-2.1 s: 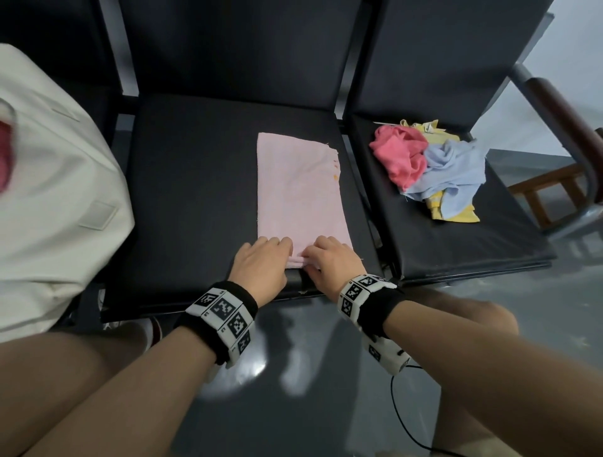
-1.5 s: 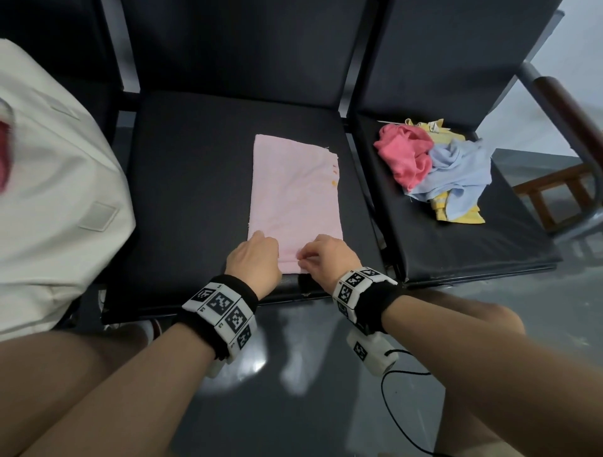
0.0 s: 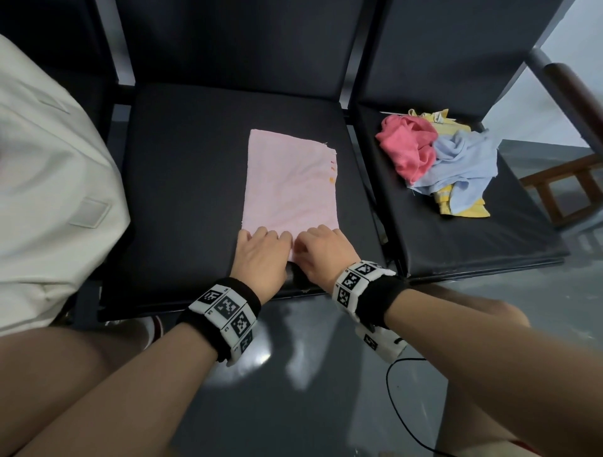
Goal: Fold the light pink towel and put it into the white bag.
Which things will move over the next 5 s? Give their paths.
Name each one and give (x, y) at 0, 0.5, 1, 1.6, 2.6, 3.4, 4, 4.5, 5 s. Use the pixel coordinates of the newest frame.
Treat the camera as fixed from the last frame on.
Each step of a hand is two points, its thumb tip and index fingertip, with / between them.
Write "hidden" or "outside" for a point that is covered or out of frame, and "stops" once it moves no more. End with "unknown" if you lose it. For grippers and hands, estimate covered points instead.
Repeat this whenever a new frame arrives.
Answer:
light pink towel: (290, 193) (289, 193) (285, 199) (284, 203) (284, 207) (286, 213) (288, 219) stops
left hand: (276, 255)/(287, 244) (282, 258)/(286, 253) (286, 251)/(287, 243) (278, 251)/(287, 241) (287, 255)/(286, 242) (287, 259)/(288, 241) (287, 259)/(285, 239) (280, 250)/(279, 233) (282, 252)/(283, 236)
right hand: (299, 256)/(298, 248) (298, 253)/(292, 249) (300, 255)/(293, 247) (298, 261)/(295, 245) (296, 252)/(291, 240) (293, 255)/(292, 246) (294, 258)/(293, 246) (296, 268)/(298, 244) (293, 258)/(295, 238)

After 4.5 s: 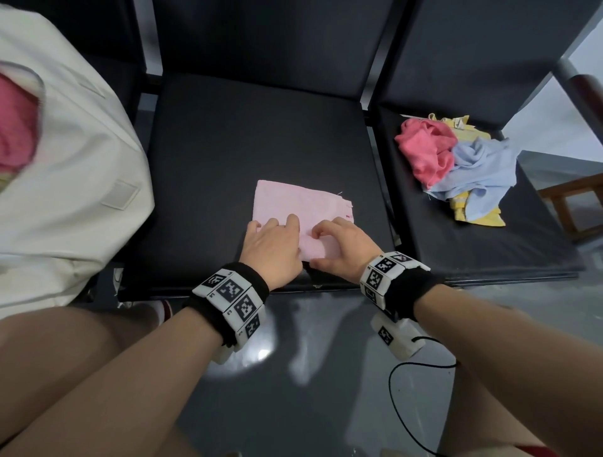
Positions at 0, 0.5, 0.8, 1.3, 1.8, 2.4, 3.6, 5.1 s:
light pink towel: (304, 218) (306, 219) (304, 225) (304, 237) (301, 238) (293, 228) (25, 41) (14, 81)
left hand: (297, 244)/(296, 228) (298, 246)/(300, 231) (302, 243)/(299, 227) (302, 242)/(292, 232) (297, 246)/(291, 225) (291, 230)/(283, 224) outside (26, 107)/(17, 81)
right hand: (311, 263)/(313, 240) (308, 253)/(311, 234) (311, 255)/(310, 233) (309, 262)/(313, 231) (308, 246)/(307, 221) (292, 255)/(297, 213) (10, 98)/(73, 58) outside/(36, 15)

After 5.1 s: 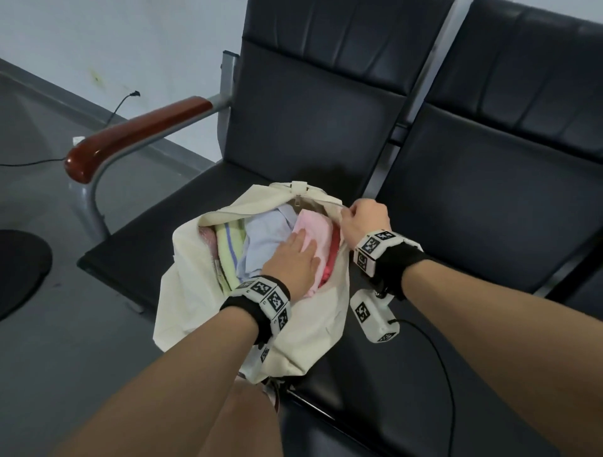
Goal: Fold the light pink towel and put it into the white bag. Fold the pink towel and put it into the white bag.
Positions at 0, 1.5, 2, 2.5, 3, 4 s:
light pink towel: (315, 239) (305, 255) stops
left hand: (314, 255)/(312, 236) outside outside outside outside outside
right hand: (344, 208)/(348, 218) outside outside outside outside outside

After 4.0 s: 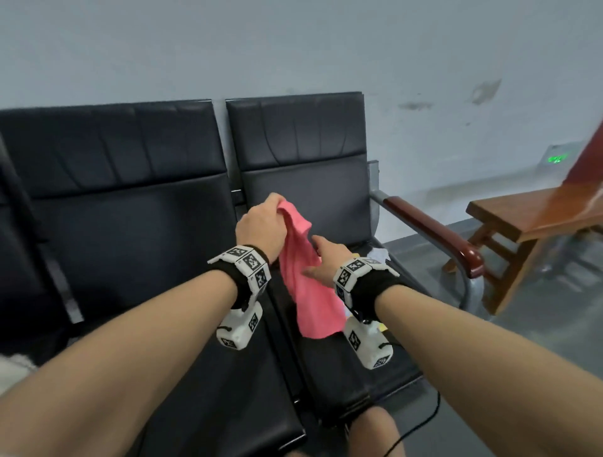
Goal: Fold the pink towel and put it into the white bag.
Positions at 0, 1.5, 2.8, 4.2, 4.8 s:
bright coral pink towel: (306, 278) (242, 345) (215, 373) (222, 365) (188, 366)
left hand: (277, 205)/(284, 200) (227, 396)/(246, 392) (114, 299)/(117, 300) (70, 337)/(91, 326) (12, 319)/(1, 274)
right hand: (300, 269)/(310, 245) (232, 158)/(260, 178) (259, 222)/(272, 243) (282, 219)/(295, 249) (274, 268)/(281, 262)

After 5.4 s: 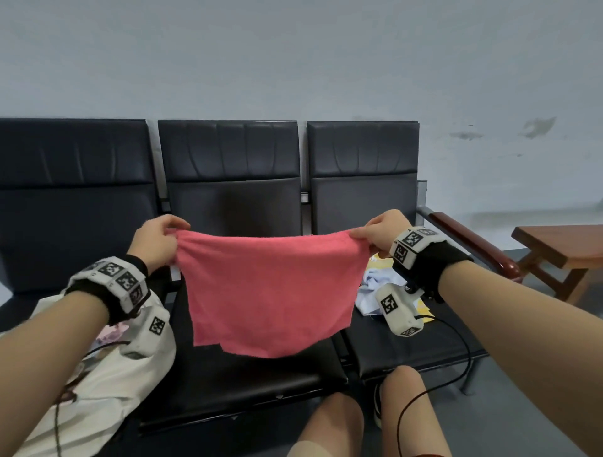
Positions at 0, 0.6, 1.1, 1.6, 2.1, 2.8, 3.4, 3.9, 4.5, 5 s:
bright coral pink towel: (270, 292) (257, 273) (245, 229) (252, 326) (259, 325) (245, 338) (230, 341) (226, 347) (242, 331) (264, 329)
left hand: (173, 240)/(190, 229) (177, 210)/(179, 206) (168, 212)/(171, 207) (191, 355)/(194, 348) (191, 346)/(193, 345) (193, 381)/(186, 378) (187, 389)/(178, 385) (184, 386)/(181, 380) (226, 354)/(223, 361) (263, 352)/(270, 339)
right hand: (349, 232)/(359, 240) (324, 201)/(321, 206) (312, 215)/(310, 219) (318, 340)/(317, 342) (319, 337)/(319, 339) (277, 322)/(280, 328) (199, 299)/(216, 298) (196, 294)/(206, 296) (214, 278)/(222, 281) (268, 271)/(272, 275)

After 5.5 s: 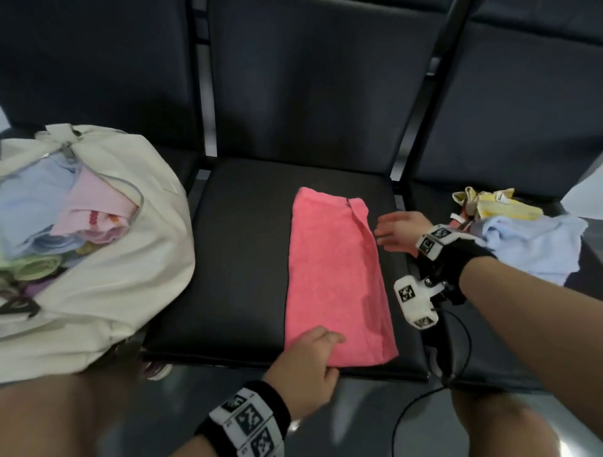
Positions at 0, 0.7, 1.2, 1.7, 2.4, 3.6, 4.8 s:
bright coral pink towel: (335, 278) (343, 279) (345, 282) (347, 282) (345, 279) (346, 279) (351, 290)
left hand: (333, 366)/(346, 336) (302, 369)/(314, 349) (303, 370)/(311, 358) (300, 355)/(304, 354) (306, 344)/(302, 348) (321, 336)/(323, 337) (336, 349)/(334, 350)
right hand: (376, 233)/(375, 227) (351, 385)/(349, 344) (361, 357)/(355, 348) (367, 347)/(360, 345) (355, 359)/(355, 345) (355, 355)/(355, 348) (354, 344)/(348, 347)

